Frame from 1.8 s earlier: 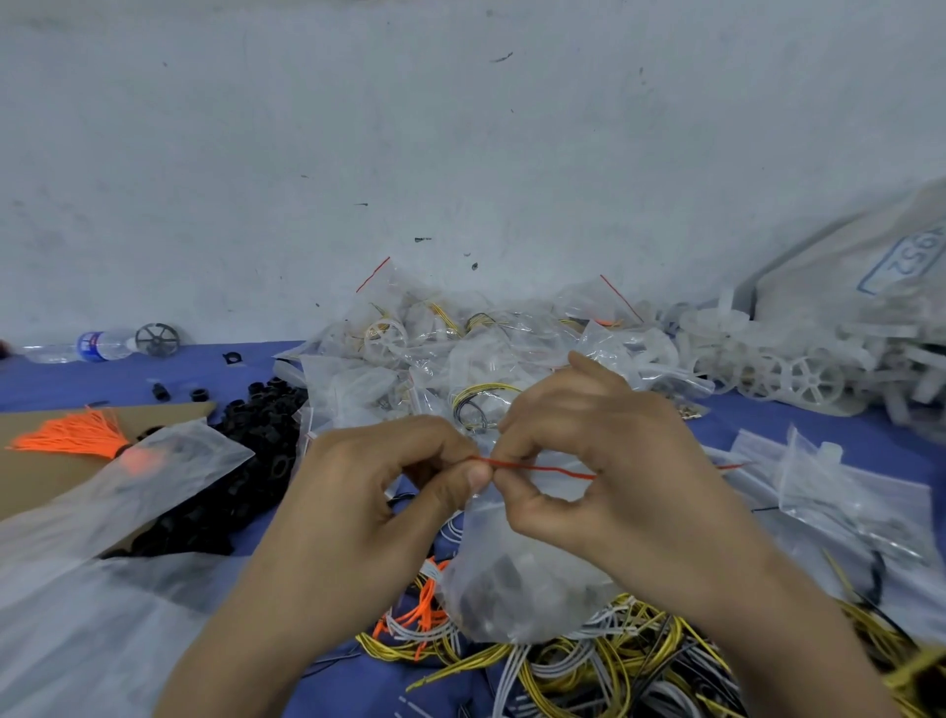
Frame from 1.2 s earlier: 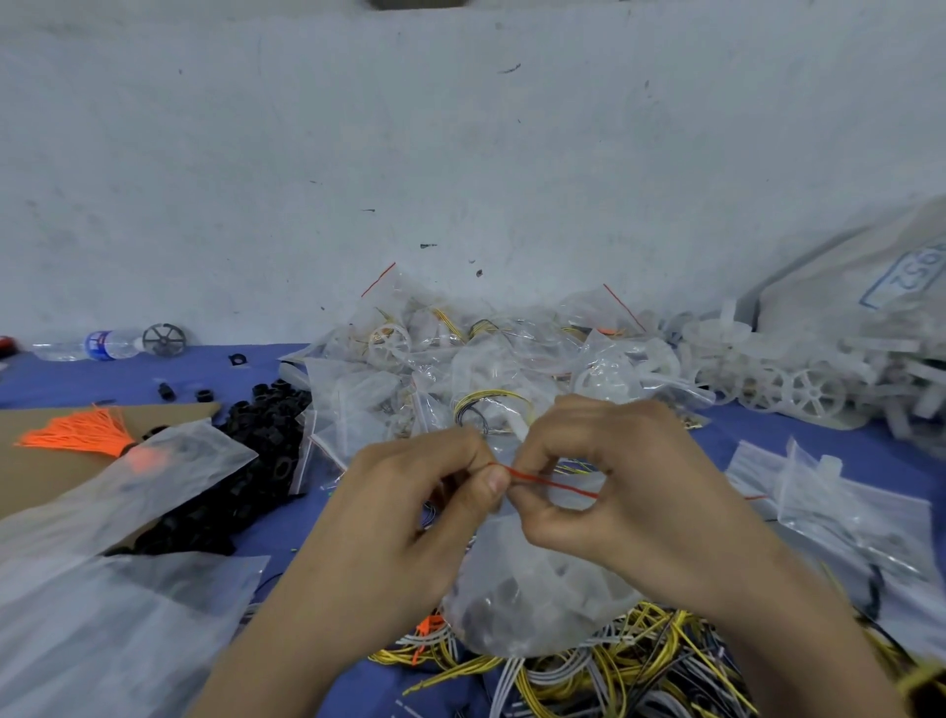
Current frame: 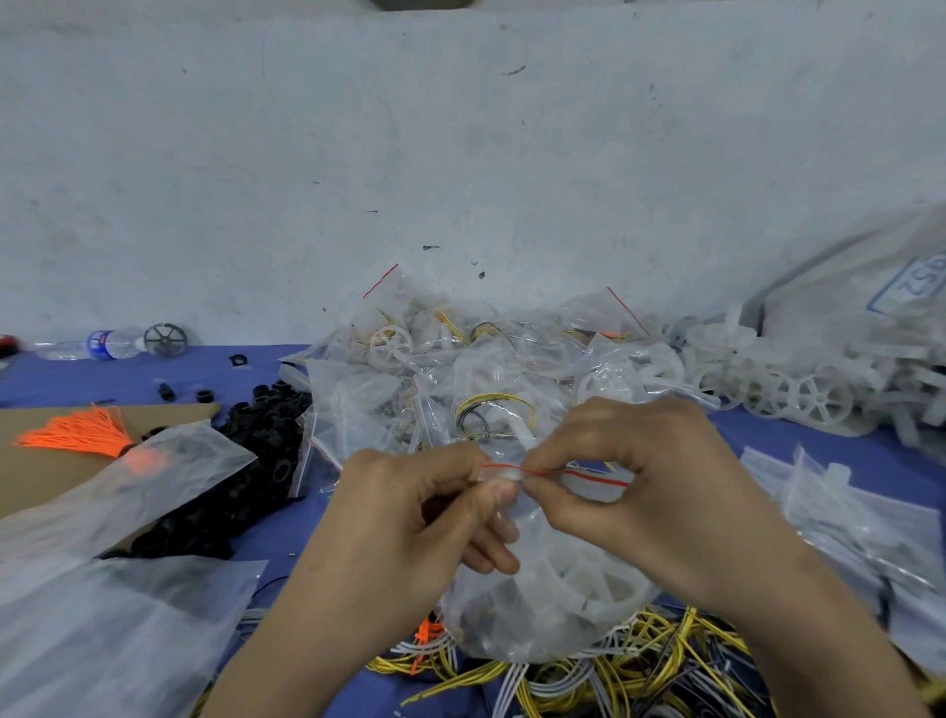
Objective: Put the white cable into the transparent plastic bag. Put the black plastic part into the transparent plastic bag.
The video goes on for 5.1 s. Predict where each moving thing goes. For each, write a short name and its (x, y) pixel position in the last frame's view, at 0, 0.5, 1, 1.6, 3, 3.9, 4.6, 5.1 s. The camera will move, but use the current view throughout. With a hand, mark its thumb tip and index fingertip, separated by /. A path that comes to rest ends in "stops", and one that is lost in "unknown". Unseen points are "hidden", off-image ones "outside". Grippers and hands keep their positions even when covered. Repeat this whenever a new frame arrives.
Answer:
clear zip bag filled with parts: (544, 574) (547, 582) (537, 568) (515, 570) (505, 591) (510, 544) (497, 540) (441, 352)
left hand: (510, 477)/(530, 506) (514, 488)/(517, 538) (518, 477)/(517, 498) (504, 491)/(508, 494) (507, 502)/(482, 533) (420, 473)/(384, 498) (391, 426)/(376, 473) (252, 437)/(266, 448)
right hand: (526, 495)/(517, 502) (520, 510)/(517, 514) (526, 491)/(529, 493) (498, 492)/(506, 500) (500, 509)/(516, 520) (622, 463)/(663, 471) (515, 509)/(505, 508) (541, 426)/(543, 400)

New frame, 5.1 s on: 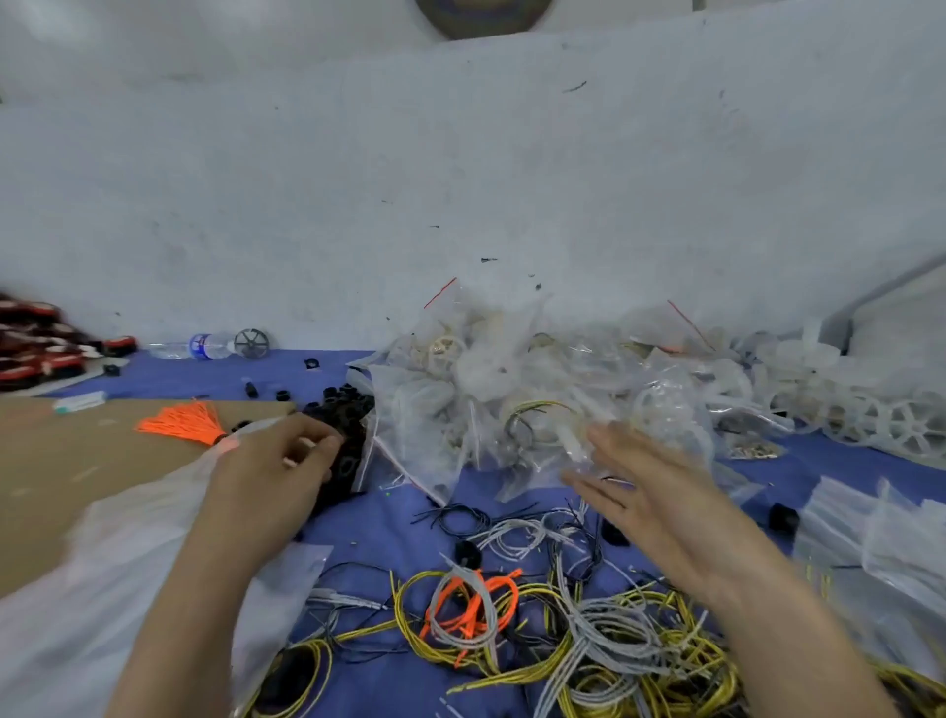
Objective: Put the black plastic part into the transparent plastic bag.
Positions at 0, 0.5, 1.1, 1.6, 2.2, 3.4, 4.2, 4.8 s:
clear zip bag filled with parts: (495, 363) (390, 383) stops
clear zip bag with red strip: hidden (173, 651) (355, 498) (611, 597) (595, 630) (570, 599) (538, 612) (545, 609)
black plastic ring: hidden hidden hidden hidden (376, 505) (469, 614) (453, 640) (534, 628)
left hand: (325, 434)/(337, 444) (231, 607)/(256, 589) (418, 447)/(425, 363) (292, 530)/(307, 514) (374, 512)/(383, 517) (472, 614)/(494, 600) (470, 635)/(485, 638) (474, 605)/(483, 638)
right hand: (588, 439)/(594, 413) (549, 455)/(531, 427) (459, 472)/(415, 467) (686, 493)/(679, 498) (556, 543)/(595, 556) (517, 572)/(528, 599) (483, 607)/(504, 634) (732, 444)/(748, 436)

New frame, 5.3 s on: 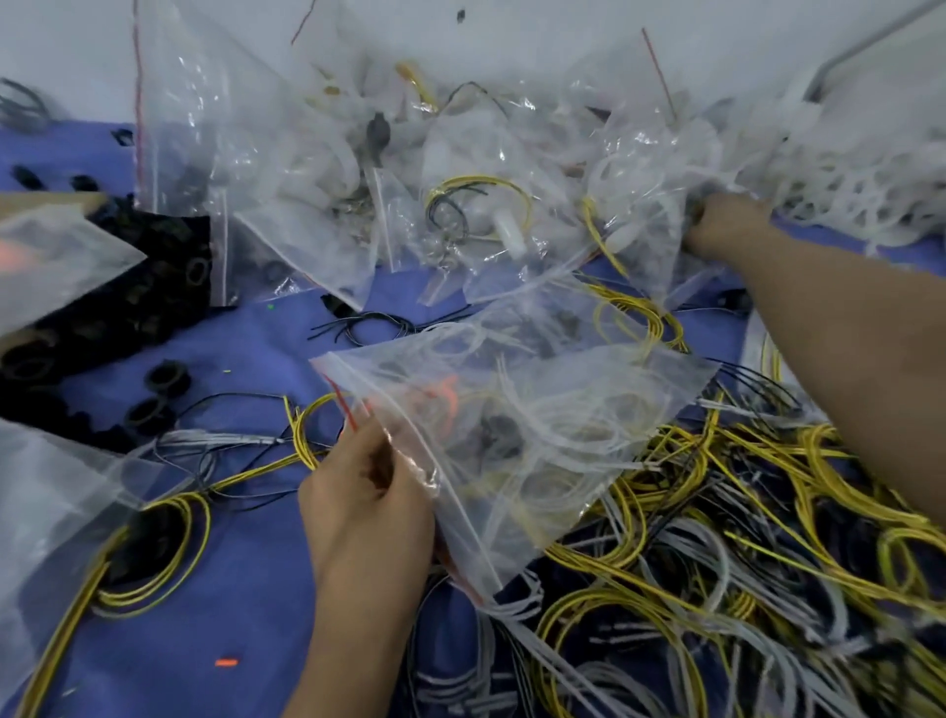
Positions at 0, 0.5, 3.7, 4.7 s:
clear zip bag with red strip: (510, 437) (494, 419) (557, 413) (503, 406)
small packet of metal parts: (701, 210) (788, 196) hidden hidden
white plastic spoked wheel: hidden hidden outside (518, 367)
left hand: (422, 422)/(430, 446) (407, 431)/(401, 456) (477, 451)/(431, 321) (452, 454)/(457, 310)
right hand: (688, 227)/(706, 217) (799, 172)/(800, 171) outside (543, 289)/(609, 322)

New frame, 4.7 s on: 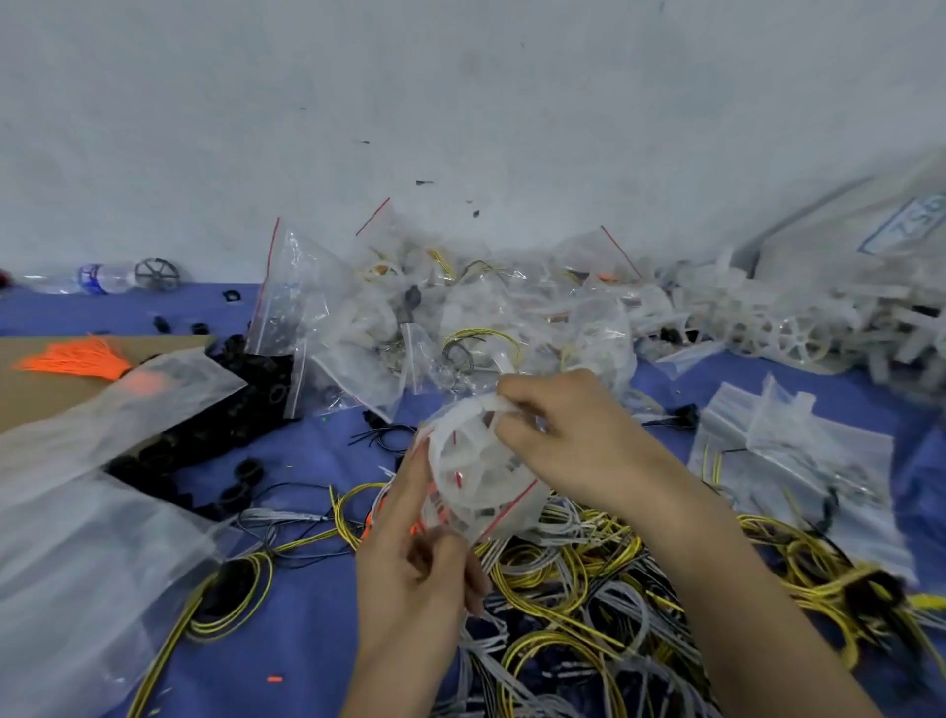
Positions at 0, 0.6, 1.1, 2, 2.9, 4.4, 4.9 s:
clear zip bag with red strip: (473, 481) (418, 447) (360, 456) (343, 456) (345, 457) (547, 459) (559, 413)
white plastic spoked wheel: (480, 456) (441, 451) (393, 454) (369, 453) (377, 453) (527, 499) (526, 484)
bunch of coiled white, yellow and black cables: hidden hidden (478, 517) (453, 523) (476, 448) (699, 231) (593, 329)
left hand: (443, 518)/(443, 422) (455, 484)/(343, 412) (442, 485)/(312, 434) (400, 495)/(285, 431) (396, 496)/(294, 429) (500, 375)/(578, 291) unknown
right hand: (496, 411)/(531, 430) (549, 451)/(551, 461) (536, 503)/(526, 478) (466, 543)/(463, 540) (502, 435)/(462, 431) (698, 288)/(687, 261) unknown

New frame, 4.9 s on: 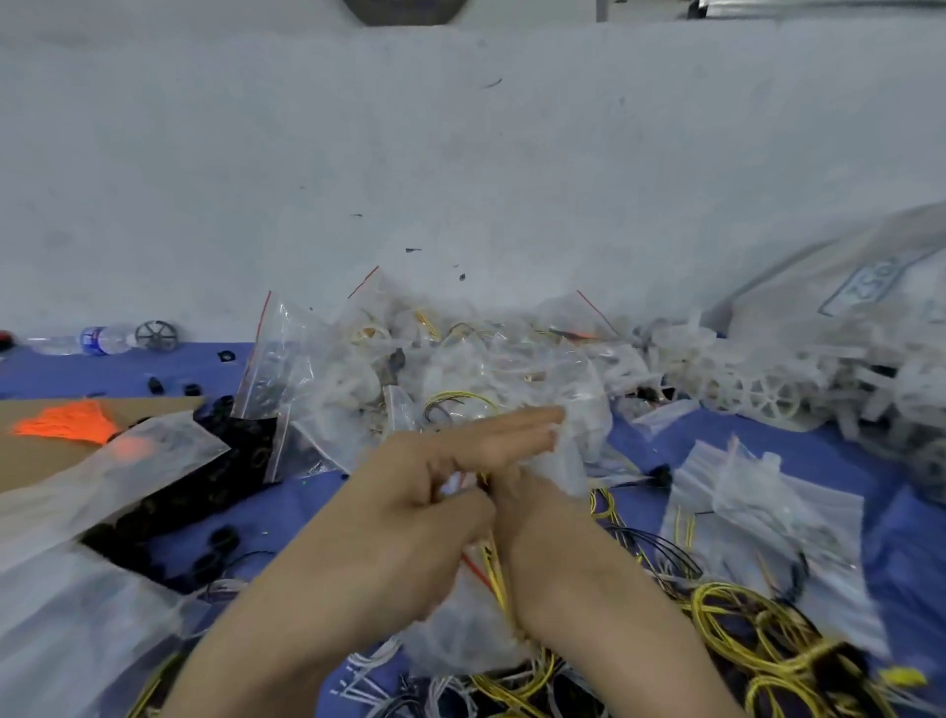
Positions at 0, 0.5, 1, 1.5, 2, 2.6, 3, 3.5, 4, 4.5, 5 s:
clear zip bag with red strip: (497, 495) (508, 453) (476, 478) (451, 508) (529, 506) (524, 515) (523, 519) (540, 541) (524, 558) (528, 557) (529, 550)
white plastic spoked wheel: (465, 565) (466, 550) (467, 537) (459, 545) (534, 541) (525, 550) (521, 551) (536, 561) stops
bunch of coiled white, yellow and black cables: (530, 414) (484, 462) (462, 508) (447, 531) (532, 534) (517, 546) (521, 547) (533, 554) (521, 568) stops

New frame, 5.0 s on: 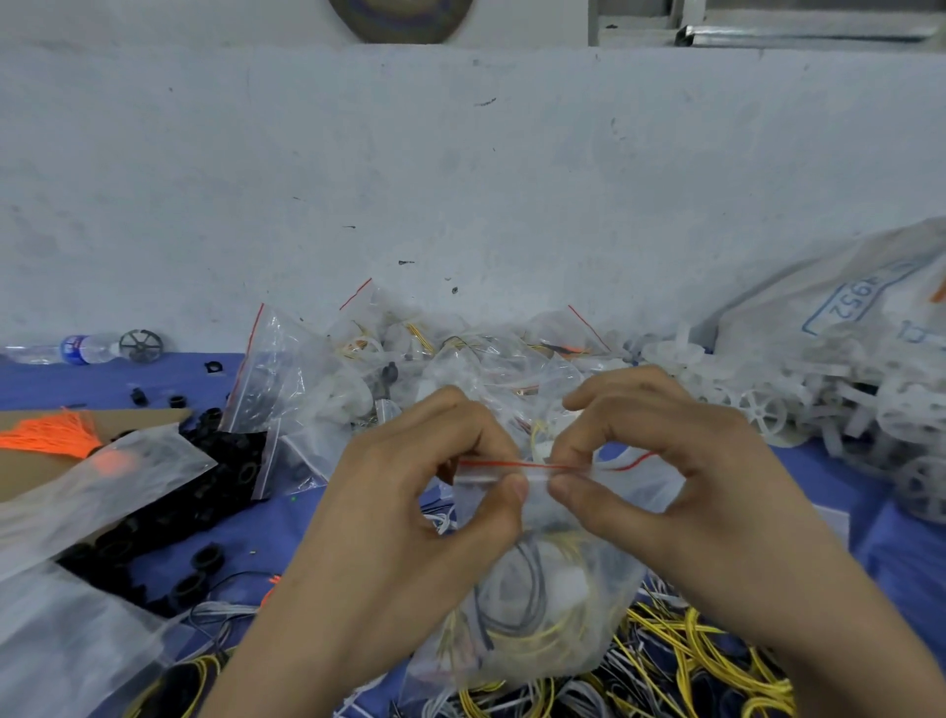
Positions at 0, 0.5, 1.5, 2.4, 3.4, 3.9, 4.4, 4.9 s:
clear zip bag with red strip: (532, 577) (524, 575) (515, 566) (506, 560) (508, 555) (490, 545) (562, 480) (373, 333)
white plastic spoked wheel: (535, 595) (528, 597) (515, 597) (502, 599) (507, 589) (486, 578) (553, 467) hidden
bunch of coiled white, yellow and black cables: (525, 595) (518, 594) (509, 593) (500, 587) (505, 582) (478, 573) (550, 452) hidden
left hand: (534, 480)/(518, 500) (537, 480)/(524, 497) (521, 474)/(504, 497) (492, 477)/(449, 501) (444, 456)/(386, 490) (428, 408)/(409, 434) (425, 533)/(450, 492) (319, 518)/(339, 493)
right hand: (545, 488)/(559, 489) (528, 477)/(528, 484) (540, 463)/(558, 474) (599, 445)/(676, 469) (620, 458)/(659, 469) (512, 520)/(485, 516) (605, 439)/(591, 471) (456, 359)/(488, 353)

